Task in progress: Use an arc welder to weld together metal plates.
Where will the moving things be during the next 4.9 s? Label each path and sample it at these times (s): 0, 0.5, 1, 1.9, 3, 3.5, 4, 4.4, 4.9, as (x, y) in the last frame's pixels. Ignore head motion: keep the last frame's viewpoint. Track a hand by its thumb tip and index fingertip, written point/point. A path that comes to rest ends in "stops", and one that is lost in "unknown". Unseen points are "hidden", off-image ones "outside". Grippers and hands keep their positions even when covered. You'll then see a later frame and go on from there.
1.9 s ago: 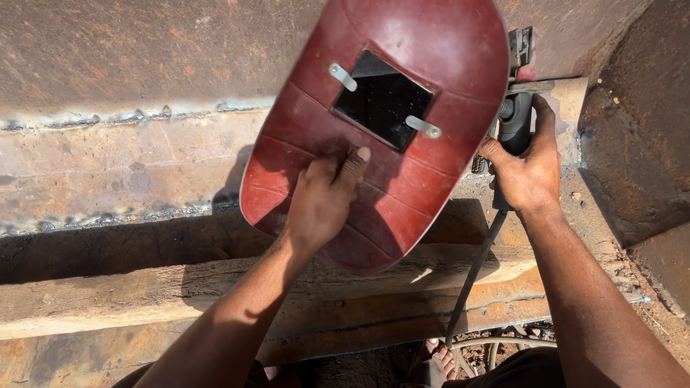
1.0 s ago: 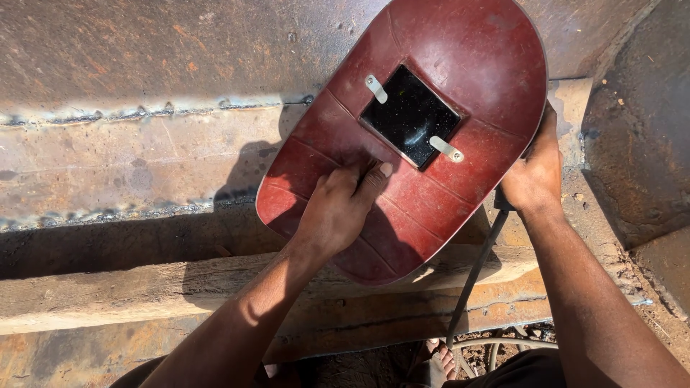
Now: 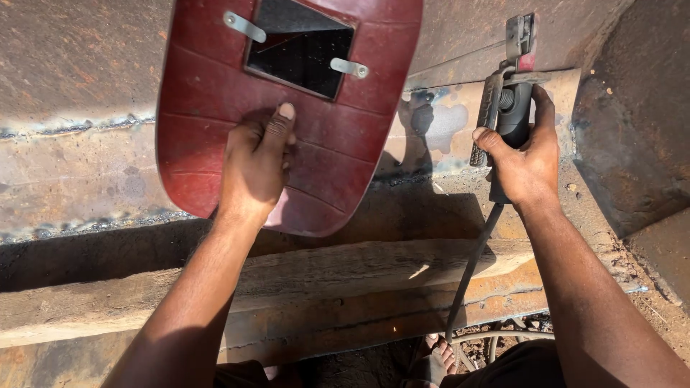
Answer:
red handheld welding shield: (291, 84) (286, 83) (364, 117) (390, 139) (262, 79) (330, 103) (390, 142) stops
black electrode holder with welding rod: (511, 110) (507, 111) (507, 118) (493, 198) (501, 112) (497, 115) hidden hidden hidden
left hand: (287, 110)/(290, 153) (285, 105)/(289, 150) (352, 150)/(343, 164) (373, 172)/(364, 190) (261, 100)/(267, 146) (319, 132)/(313, 171) (374, 173)/(364, 185) (370, 172)/(358, 191) (369, 171)/(357, 195)
right hand: (479, 137)/(540, 87) (476, 141)/(536, 90) (467, 137)/(527, 90) (472, 134)/(513, 98) (472, 136)/(531, 90) (465, 139)/(523, 94) (468, 138)/(495, 119) (471, 134)/(498, 114) (471, 138)/(492, 120)

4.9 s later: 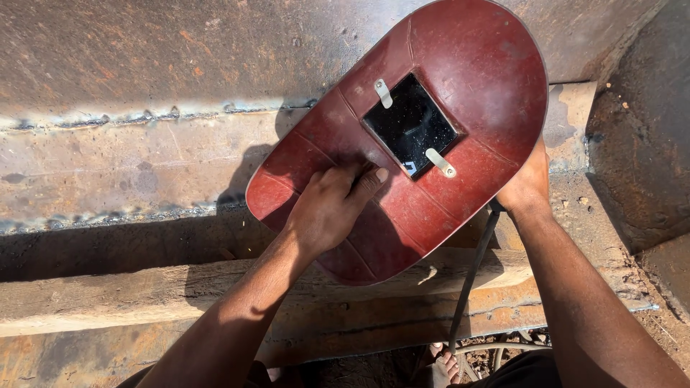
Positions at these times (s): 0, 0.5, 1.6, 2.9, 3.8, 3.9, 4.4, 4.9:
red handheld welding shield: (400, 140) (369, 119) (196, 102) (149, 129) (300, 131) (318, 132) (393, 162) (387, 153)
black electrode holder with welding rod: hidden (506, 133) (542, 155) (485, 119) (487, 128) (488, 127) hidden hidden
left hand: (382, 172)/(368, 195) (354, 148)/(343, 170) (201, 126)/(222, 180) (152, 125)/(178, 167) (300, 151)/(298, 198) (316, 157)/(311, 202) (377, 188)/(363, 212) (373, 180)/(358, 209)
right hand: (482, 142)/(503, 125) (462, 138)/(529, 89) (612, 104)/(555, 126) (472, 107)/(479, 117) (474, 111)/(484, 125) (476, 112)/(485, 123) (487, 114)/(501, 127) (491, 117)/(488, 120)

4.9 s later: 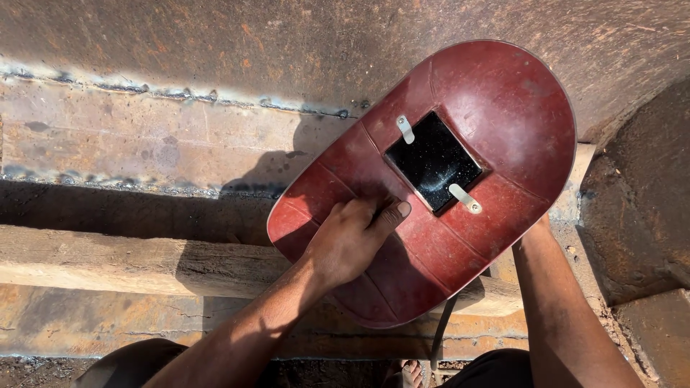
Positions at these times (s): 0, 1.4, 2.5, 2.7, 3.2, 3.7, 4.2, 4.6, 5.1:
red handheld welding shield: (423, 181) (324, 121) (404, 165) (403, 164) (361, 126) (317, 112) (399, 150) (404, 159) (403, 157)
black electrode holder with welding rod: hidden (520, 168) (501, 216) (501, 217) (526, 161) (517, 164) (509, 187) (500, 219) (499, 216)
left hand: (406, 204)/(382, 228) (322, 132)/(314, 173) (390, 188)/(369, 217) (389, 187)/(370, 213) (356, 154)/(340, 190) (316, 126)/(315, 167) (379, 176)/(358, 210) (389, 186)/(367, 212) (387, 184)/(371, 210)
right hand: (517, 162)/(511, 164) (511, 152)/(513, 166) (511, 156)/(525, 166) (510, 157)/(518, 160) (518, 153)/(525, 155) (509, 152)/(511, 163) (511, 154)/(522, 168) (510, 156)/(523, 164) (510, 155)/(519, 168)

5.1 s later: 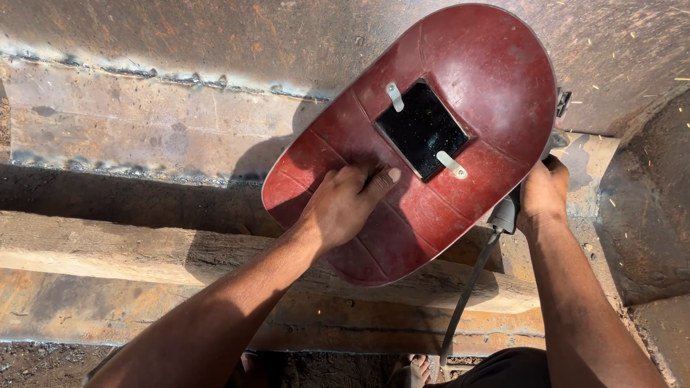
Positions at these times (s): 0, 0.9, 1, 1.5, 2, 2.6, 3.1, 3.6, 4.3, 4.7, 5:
red handheld welding shield: (412, 145) (319, 91) (321, 91) (383, 120) (430, 155) (420, 147) (354, 102) (321, 90) (406, 131) (425, 150) (425, 149)
black electrode holder with welding rod: (509, 208) (529, 149) (530, 151) (525, 152) (516, 184) (507, 218) (527, 143) (524, 148) (512, 180) (510, 188) (508, 194)
left hand: (396, 172)/(378, 200) (319, 109)/(319, 149) (320, 108)/(322, 148) (369, 144)/(350, 183) (406, 185)/(388, 205) (399, 178)/(382, 198) (349, 128)/(341, 170) (318, 108)/(319, 150) (386, 159)/(365, 184) (402, 182)/(384, 196) (400, 183)/(386, 201)
right hand: (521, 145)/(530, 159) (522, 137)/(520, 148) (520, 138)/(524, 152) (516, 141)/(520, 154) (537, 152)/(523, 140) (518, 153)/(513, 152) (520, 135)/(520, 139) (515, 136)/(516, 147) (516, 139)/(516, 153) (518, 148)/(514, 137) (526, 151)/(515, 141)

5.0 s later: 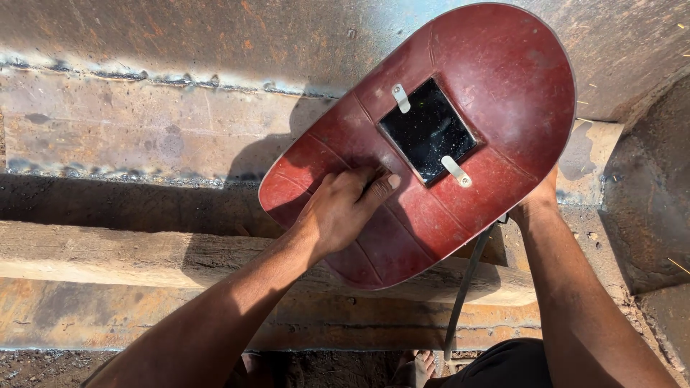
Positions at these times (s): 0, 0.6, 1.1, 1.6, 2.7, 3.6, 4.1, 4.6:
red handheld welding shield: (419, 145) (410, 131) (310, 74) (347, 90) (425, 136) (308, 75) (343, 87) (426, 132)
black electrode holder with welding rod: (507, 188) (504, 199) (519, 138) (512, 141) hidden (517, 139) (510, 139) (505, 167)
left hand: (395, 181)/(381, 198) (387, 169)/(372, 191) (304, 98)/(305, 140) (330, 116)/(323, 157) (393, 177)/(377, 192) (302, 95)/(303, 141) (326, 111)/(324, 156) (391, 174)/(371, 193)
right hand: (523, 145)/(512, 135) (517, 138)/(529, 142) (511, 126)/(511, 135) (503, 129)/(507, 140) (524, 146)/(505, 136) (509, 127)/(509, 136) (501, 128)/(506, 138) (501, 146)/(498, 139)

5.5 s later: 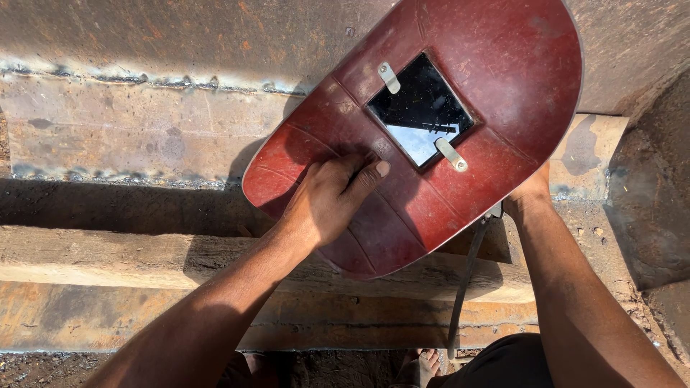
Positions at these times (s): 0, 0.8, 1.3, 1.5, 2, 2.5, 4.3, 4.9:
red handheld welding shield: (415, 126) (344, 89) (312, 79) (350, 89) (427, 133) (421, 131) (419, 107) (276, 69)
black electrode holder with welding rod: (497, 208) (516, 131) (508, 132) (507, 133) hidden hidden hidden (518, 132)
left hand: (385, 168)/(370, 190) (333, 120)/(327, 162) (305, 102)/(306, 150) (331, 122)/(325, 163) (392, 180)/(375, 186) (387, 175)/(372, 186) (399, 146)/(387, 163) (280, 78)/(289, 133)
right hand: (507, 142)/(501, 129) (507, 122)/(509, 129) (497, 123)/(503, 130) (494, 125)/(501, 131) (517, 146)/(525, 151) (544, 176)/(546, 175) unknown

